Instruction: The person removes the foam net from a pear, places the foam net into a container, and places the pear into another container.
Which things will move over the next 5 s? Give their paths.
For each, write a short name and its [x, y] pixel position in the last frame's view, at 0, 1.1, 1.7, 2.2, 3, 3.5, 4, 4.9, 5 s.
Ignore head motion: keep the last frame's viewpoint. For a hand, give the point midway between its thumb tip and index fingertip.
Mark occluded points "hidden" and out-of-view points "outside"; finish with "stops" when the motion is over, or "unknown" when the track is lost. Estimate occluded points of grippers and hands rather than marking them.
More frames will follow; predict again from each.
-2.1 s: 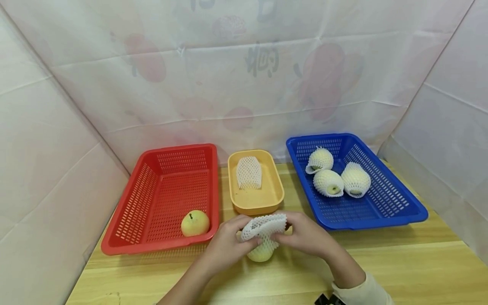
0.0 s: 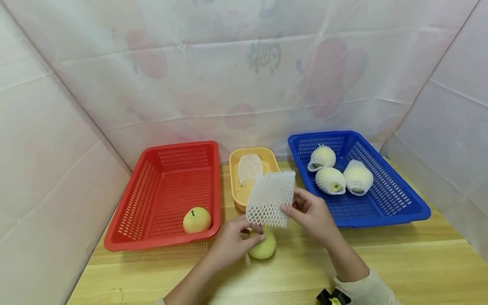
yellow pear: [263, 244] [261, 245] [262, 244] [262, 244] [262, 244] [262, 244] [261, 244] [262, 236] [262, 234]
white foam net: [271, 199] [254, 187] [250, 191] [249, 192] [249, 193] [254, 192] stops
right hand: [287, 203] [270, 180] [264, 178] [259, 183] [256, 187] [259, 200] [264, 232] [266, 230] [266, 227]

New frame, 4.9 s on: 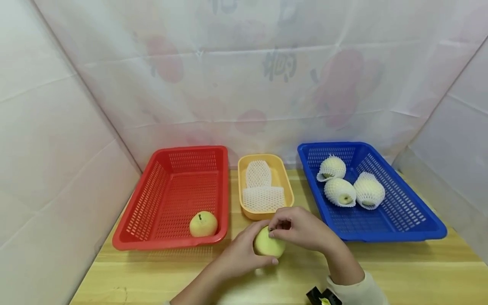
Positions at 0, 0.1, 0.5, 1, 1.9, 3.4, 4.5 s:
yellow pear: [269, 243] [269, 241] [264, 233] [265, 228] [264, 228] [173, 206] [176, 225]
left hand: [281, 244] [280, 241] [275, 232] [270, 224] [258, 217] [178, 201] [183, 225]
right hand: [273, 237] [273, 234] [268, 230] [269, 228] [264, 229] [286, 201] [338, 183]

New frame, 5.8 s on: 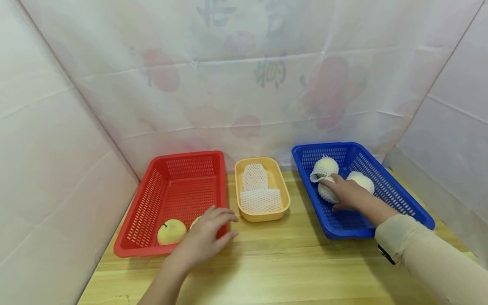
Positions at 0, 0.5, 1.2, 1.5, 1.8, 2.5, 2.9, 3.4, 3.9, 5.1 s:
yellow pear: [329, 190] [332, 193] [337, 197] [332, 200] [317, 206] [297, 207] [285, 212] [278, 226] [270, 229] [269, 240]
white foam net: [328, 190] [331, 193] [336, 197] [331, 200] [316, 206] [297, 209] [285, 215] [278, 227] [270, 229] [269, 241]
left hand: [240, 231] [279, 241] [318, 222] [317, 212] [313, 205] [295, 202] [284, 208] [279, 222] [270, 226] [278, 244]
right hand: [331, 197] [336, 195] [344, 201] [337, 205] [321, 215] [305, 219] [297, 206] [285, 208] [276, 226] [272, 246]

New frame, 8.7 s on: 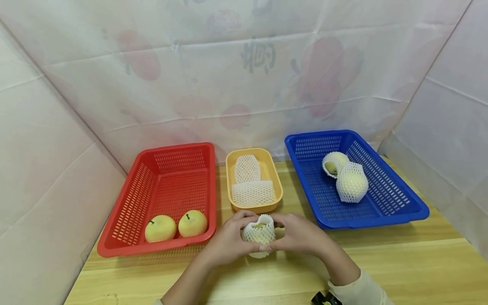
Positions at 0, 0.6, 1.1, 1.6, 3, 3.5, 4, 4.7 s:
white foam net: [259, 236] [259, 237] [259, 237] [261, 238] [261, 236] [261, 233] [260, 231] [258, 224]
right hand: [265, 241] [269, 243] [267, 242] [261, 244] [265, 243] [265, 240] [266, 236] [266, 228]

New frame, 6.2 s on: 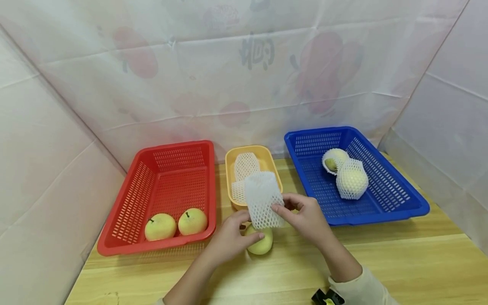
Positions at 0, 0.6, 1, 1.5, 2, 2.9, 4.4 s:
white foam net: [264, 200] [275, 184] [266, 166] [261, 159] [258, 164] [245, 181] [245, 183]
right hand: [277, 208] [287, 188] [277, 165] [269, 156] [266, 163] [252, 182] [246, 192]

